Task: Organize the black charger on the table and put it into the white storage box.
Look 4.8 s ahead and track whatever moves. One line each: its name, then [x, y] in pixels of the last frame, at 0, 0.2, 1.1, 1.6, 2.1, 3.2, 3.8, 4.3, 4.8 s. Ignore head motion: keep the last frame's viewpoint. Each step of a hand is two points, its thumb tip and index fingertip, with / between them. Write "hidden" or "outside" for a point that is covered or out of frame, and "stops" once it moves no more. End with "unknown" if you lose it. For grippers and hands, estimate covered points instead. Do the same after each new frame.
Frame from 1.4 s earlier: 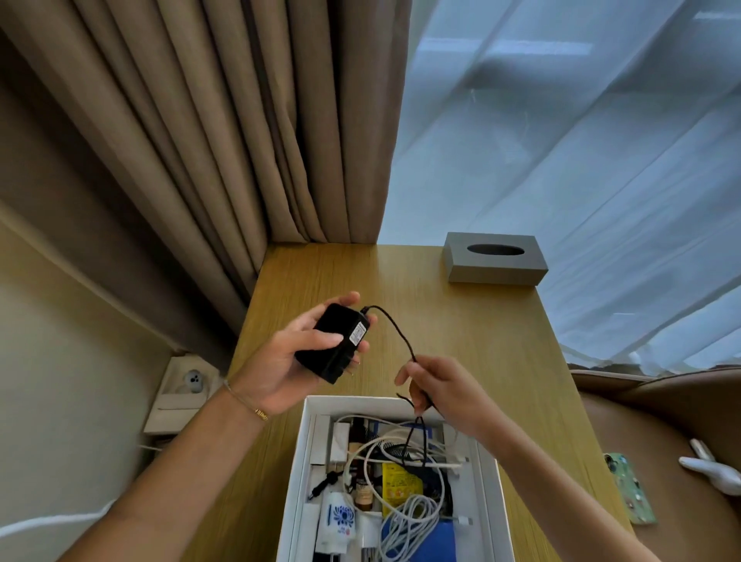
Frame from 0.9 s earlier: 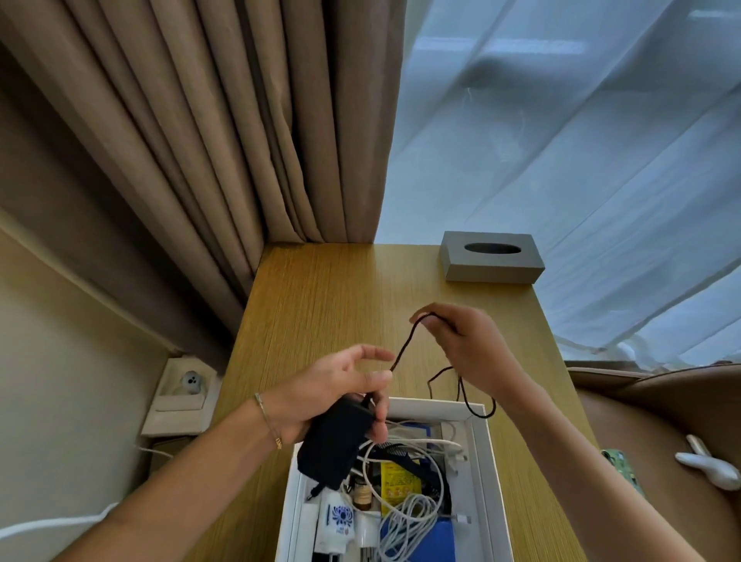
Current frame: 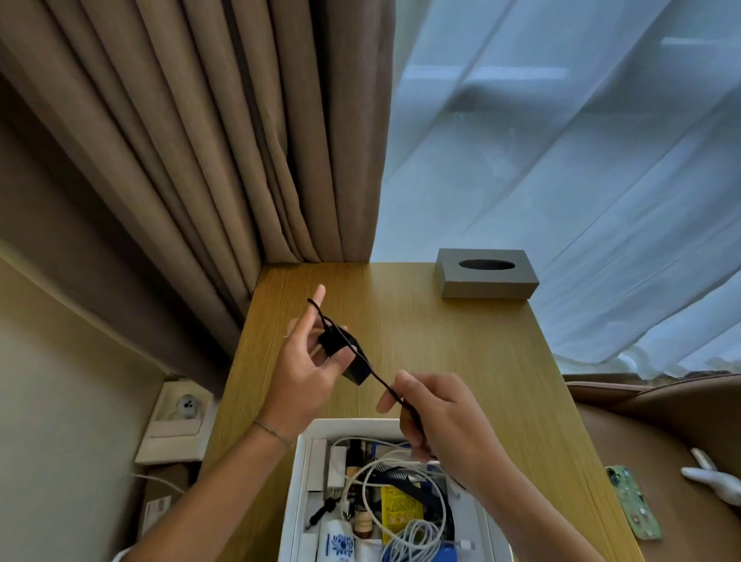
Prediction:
black charger with cable: [346, 355] [358, 343] [377, 333] [400, 412] [394, 351] [406, 440] [405, 427] [402, 426] [407, 460]
left hand: [353, 348]/[321, 286] [354, 329]/[313, 277] [366, 336]/[313, 279] [384, 383]/[373, 338] [369, 340]/[333, 309] [392, 405]/[397, 359] [384, 397]/[395, 356] [402, 405]/[363, 353] [353, 426]/[361, 433]
right hand: [399, 373]/[384, 410] [386, 389]/[369, 422] [386, 380]/[368, 425] [420, 372]/[422, 393] [385, 414]/[382, 462] [422, 393]/[433, 420] [417, 426]/[423, 452] [411, 414]/[399, 403] [422, 478]/[411, 437]

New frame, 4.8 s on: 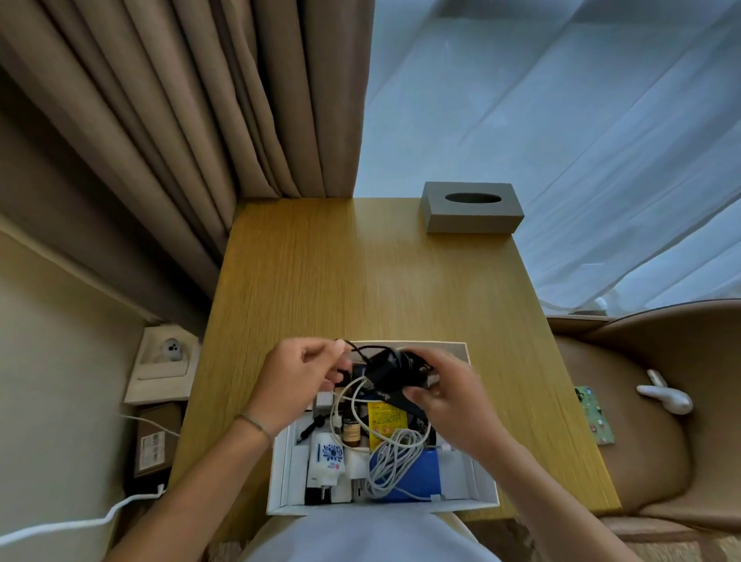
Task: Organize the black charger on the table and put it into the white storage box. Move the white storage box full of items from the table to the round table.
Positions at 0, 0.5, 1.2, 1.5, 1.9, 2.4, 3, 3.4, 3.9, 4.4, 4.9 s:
black charger with cable: [394, 371] [381, 412] [392, 416] [396, 408] [400, 403] [455, 490] outside hidden hidden hidden hidden
white storage box with items: [382, 431] [382, 431] [386, 425] [399, 417] [390, 411] [445, 510] outside hidden hidden hidden hidden
left hand: [339, 343]/[347, 350] [289, 382]/[297, 372] [294, 412]/[271, 445] [292, 401]/[279, 433] [295, 367]/[282, 393] [373, 378]/[355, 399] outside unknown
right hand: [407, 388]/[397, 351] [398, 410]/[389, 397] [470, 410]/[489, 443] [482, 404]/[491, 435] [492, 426]/[492, 459] outside unknown

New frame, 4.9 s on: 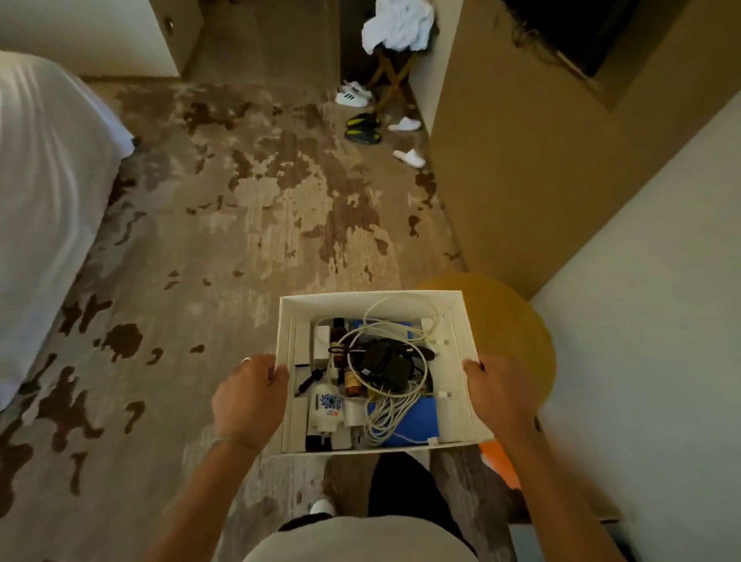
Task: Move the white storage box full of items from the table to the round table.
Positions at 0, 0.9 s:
black charger with cable: [388, 364] [487, 334]
white storage box with items: [377, 372] [485, 337]
left hand: [277, 366]/[274, 394] [431, 333]/[432, 341]
right hand: [469, 360]/[477, 385] [535, 333]/[540, 343]

